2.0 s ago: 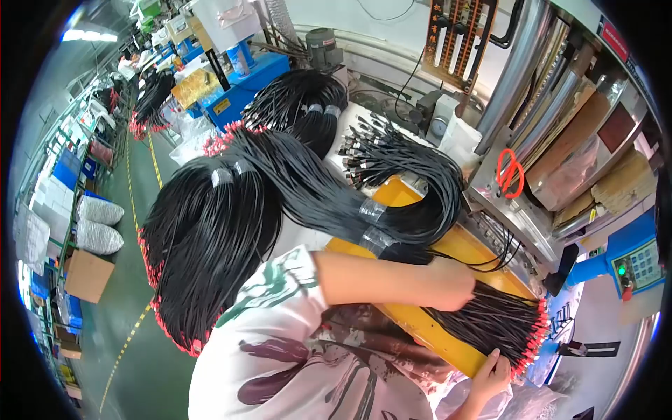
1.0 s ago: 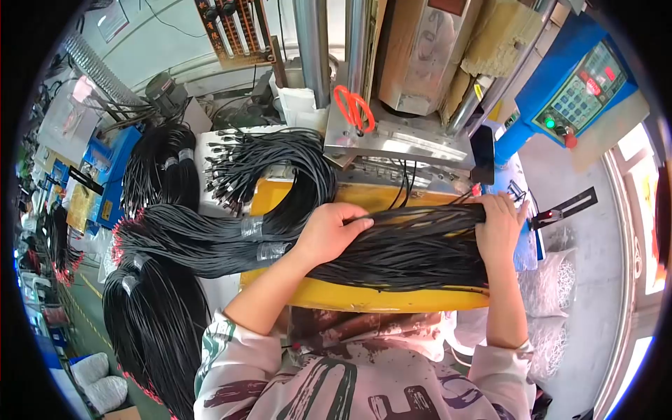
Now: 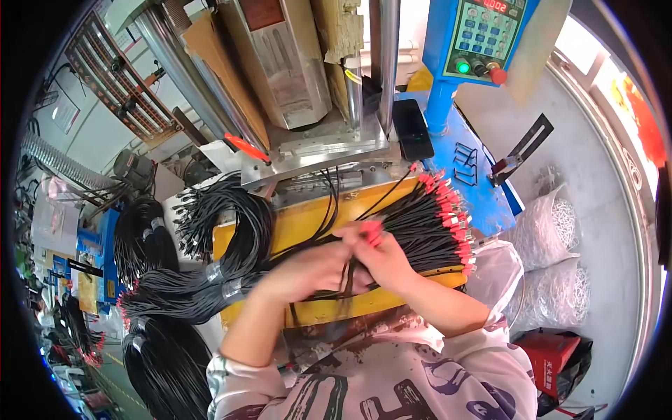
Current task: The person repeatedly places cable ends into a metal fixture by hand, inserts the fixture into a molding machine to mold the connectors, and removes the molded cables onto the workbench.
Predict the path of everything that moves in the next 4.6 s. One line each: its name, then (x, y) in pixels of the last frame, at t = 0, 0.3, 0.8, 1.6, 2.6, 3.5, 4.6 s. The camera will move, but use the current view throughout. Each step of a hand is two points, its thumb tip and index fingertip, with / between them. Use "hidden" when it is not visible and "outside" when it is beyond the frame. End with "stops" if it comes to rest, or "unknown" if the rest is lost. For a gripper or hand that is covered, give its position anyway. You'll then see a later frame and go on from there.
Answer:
metal fixture bar: (341, 181) (341, 181) (374, 205) (329, 176) (338, 187) (331, 199) (378, 221)
small bunch of black cables: (330, 210) (330, 210) (330, 210) (330, 210) (330, 210) (330, 210) (328, 196)
small bunch of black cables: (349, 275) (343, 283) (344, 267) (346, 272) (348, 270) (347, 273) (355, 290)
left hand: (338, 253)/(343, 263) (352, 233)/(360, 234) (331, 218)/(337, 211) (341, 221)/(348, 216) (328, 212)/(343, 216) (318, 206)/(330, 208) (323, 170)/(328, 174)
right hand: (349, 236)/(339, 231) (354, 204)/(349, 188) (381, 210)/(385, 211) (355, 199)/(344, 183) (350, 218)/(349, 192) (348, 226)/(345, 200) (353, 130)/(356, 129)

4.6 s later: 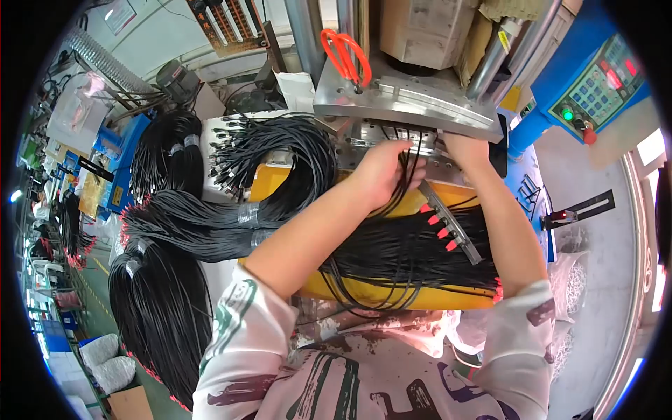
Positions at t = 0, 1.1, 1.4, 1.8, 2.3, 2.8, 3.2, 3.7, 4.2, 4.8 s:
metal fixture bar: (450, 223) (450, 223) (446, 207) hidden hidden hidden hidden hidden hidden hidden
small bunch of black cables: (404, 176) (300, 175) hidden hidden hidden hidden hidden hidden hidden hidden
small bunch of black cables: (399, 281) (399, 281) (412, 284) (409, 243) (403, 198) (403, 187) stops
left hand: (413, 149)/(416, 156) (306, 155)/(308, 167) (435, 261)/(433, 248) (438, 145)/(428, 148) (416, 135)/(390, 111) (418, 215)/(410, 186) (323, 292)/(318, 260) (311, 286)/(304, 252) (318, 295)/(313, 257) (383, 239)/(366, 228)
right hand: (448, 121)/(448, 121) (444, 163)/(448, 154) (473, 229)/(478, 223) (435, 113)/(442, 103) (419, 117)/(425, 104) (421, 143)/(427, 142) (437, 312)/(430, 295) (454, 301)/(453, 280) (444, 315)/(445, 298) (436, 342)/(436, 335)

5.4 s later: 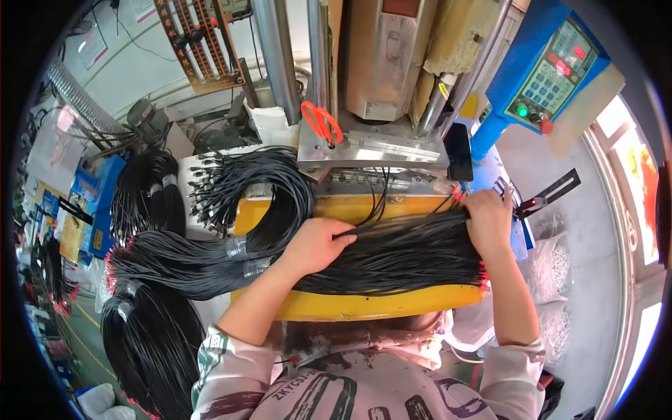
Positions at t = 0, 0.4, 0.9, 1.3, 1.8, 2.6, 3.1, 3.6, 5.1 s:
metal fixture bar: (376, 184) (376, 184) (376, 184) (376, 184) (376, 186) (391, 177) (388, 194) (389, 202) (426, 233)
small bunch of black cables: (410, 222) (377, 219) (385, 241) (396, 283) (372, 277) (383, 280) (383, 278) (386, 273) (397, 290)
left hand: (355, 240)/(351, 229) (356, 238)/(349, 235) (362, 239)/(357, 236) (418, 251)/(419, 262) (381, 218)/(384, 219) (398, 228)/(402, 227) (393, 221)/(397, 223) (386, 213)/(395, 216) (384, 177)/(385, 177)
right hand: (469, 216)/(467, 200) (406, 253)/(408, 235) (396, 248)/(386, 245) (421, 228)/(408, 223) (397, 199)/(404, 192) (413, 201)/(403, 189) (402, 216)/(401, 194) (405, 222)/(403, 203) (414, 209)/(413, 205)

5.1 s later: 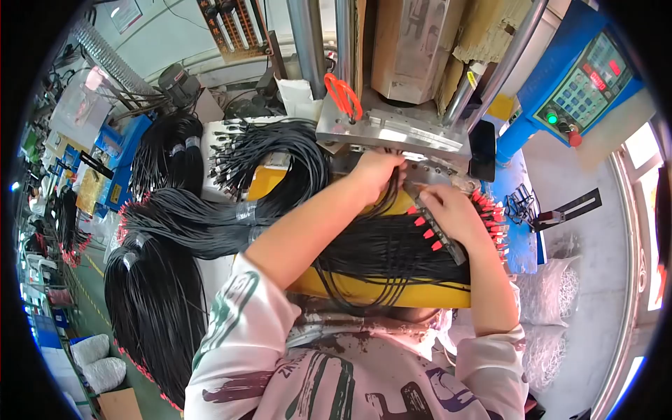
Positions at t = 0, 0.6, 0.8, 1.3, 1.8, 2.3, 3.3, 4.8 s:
metal fixture bar: hidden hidden hidden (420, 157) (384, 152) (388, 165) stops
small bunch of black cables: (391, 187) (382, 180) (380, 183) (384, 163) (320, 196) hidden hidden hidden
small bunch of black cables: (397, 278) (393, 281) (394, 280) (394, 281) (394, 281) (395, 276) (399, 198) (389, 183)
left hand: (403, 162)/(404, 163) (389, 185)/(394, 188) (390, 172)/(395, 175) (390, 143)/(400, 147) (325, 192)/(342, 199) (373, 212)/(366, 201) (406, 141)/(388, 124) (297, 284)/(289, 247)
right hand: (427, 198)/(428, 194) (421, 199)/(426, 197) (424, 189)/(426, 189) (437, 122)/(432, 126) (405, 166)/(411, 160) (463, 234)/(467, 220) (413, 125)/(421, 116) (436, 289)/(431, 278)

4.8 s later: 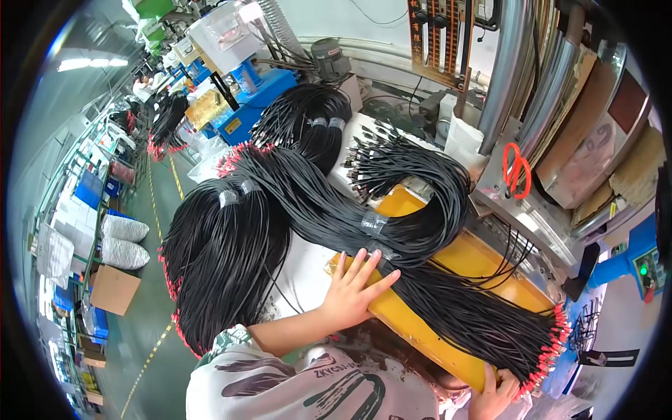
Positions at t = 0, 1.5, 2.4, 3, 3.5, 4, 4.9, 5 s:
metal fixture bar: (502, 239) (502, 239) (502, 239) (502, 239) (535, 314) (530, 255) (522, 272) (525, 273)
small bunch of black cables: hidden (511, 305) (500, 313) (460, 326) (475, 327) (474, 330) (475, 325) (476, 324)
left hand: (379, 309)/(397, 276) (471, 295)/(470, 287) (487, 299)/(483, 295) (504, 296)/(509, 300) (514, 293)/(518, 291) (512, 298)/(512, 302) (512, 278)/(512, 290) (512, 268)/(514, 279)
right hand: (487, 374)/(490, 364) (556, 335)/(562, 322) (514, 316)/(501, 315) (528, 272)/(532, 264) (534, 316)/(529, 316) (533, 286)/(530, 272) (517, 297)/(529, 281) (517, 299)/(529, 283)

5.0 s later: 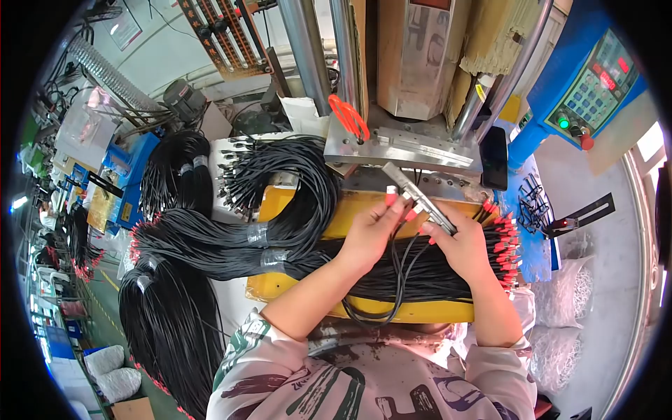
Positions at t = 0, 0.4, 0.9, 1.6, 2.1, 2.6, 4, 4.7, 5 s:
metal fixture bar: (420, 198) (415, 202) (421, 201) (447, 237) (448, 238) (448, 236) (446, 219) hidden hidden
metal fixture bar: hidden hidden hidden hidden hidden (430, 168) (392, 180) hidden hidden
small bunch of black cables: (415, 178) (415, 178) (415, 178) (391, 201) (390, 205) (402, 196) hidden hidden hidden
small bunch of black cables: (400, 271) (400, 273) (403, 276) (410, 285) (411, 291) (411, 292) (407, 304) (409, 225) (403, 223)
left hand: (401, 203)/(412, 210) (400, 205)/(410, 210) (409, 222)/(416, 222) (396, 205)/(403, 211) (393, 208)/(400, 212) (407, 160)/(413, 162) (434, 278)/(427, 272) (422, 168)/(410, 153) (414, 156)/(389, 134)
right hand: (427, 226)/(432, 205) (425, 230)/(430, 206) (432, 228)/(434, 208) (436, 215)/(445, 217) (437, 214)/(440, 206) (448, 123)/(449, 118) (472, 246)/(475, 238) (435, 130)/(441, 121) (425, 135)/(430, 126)

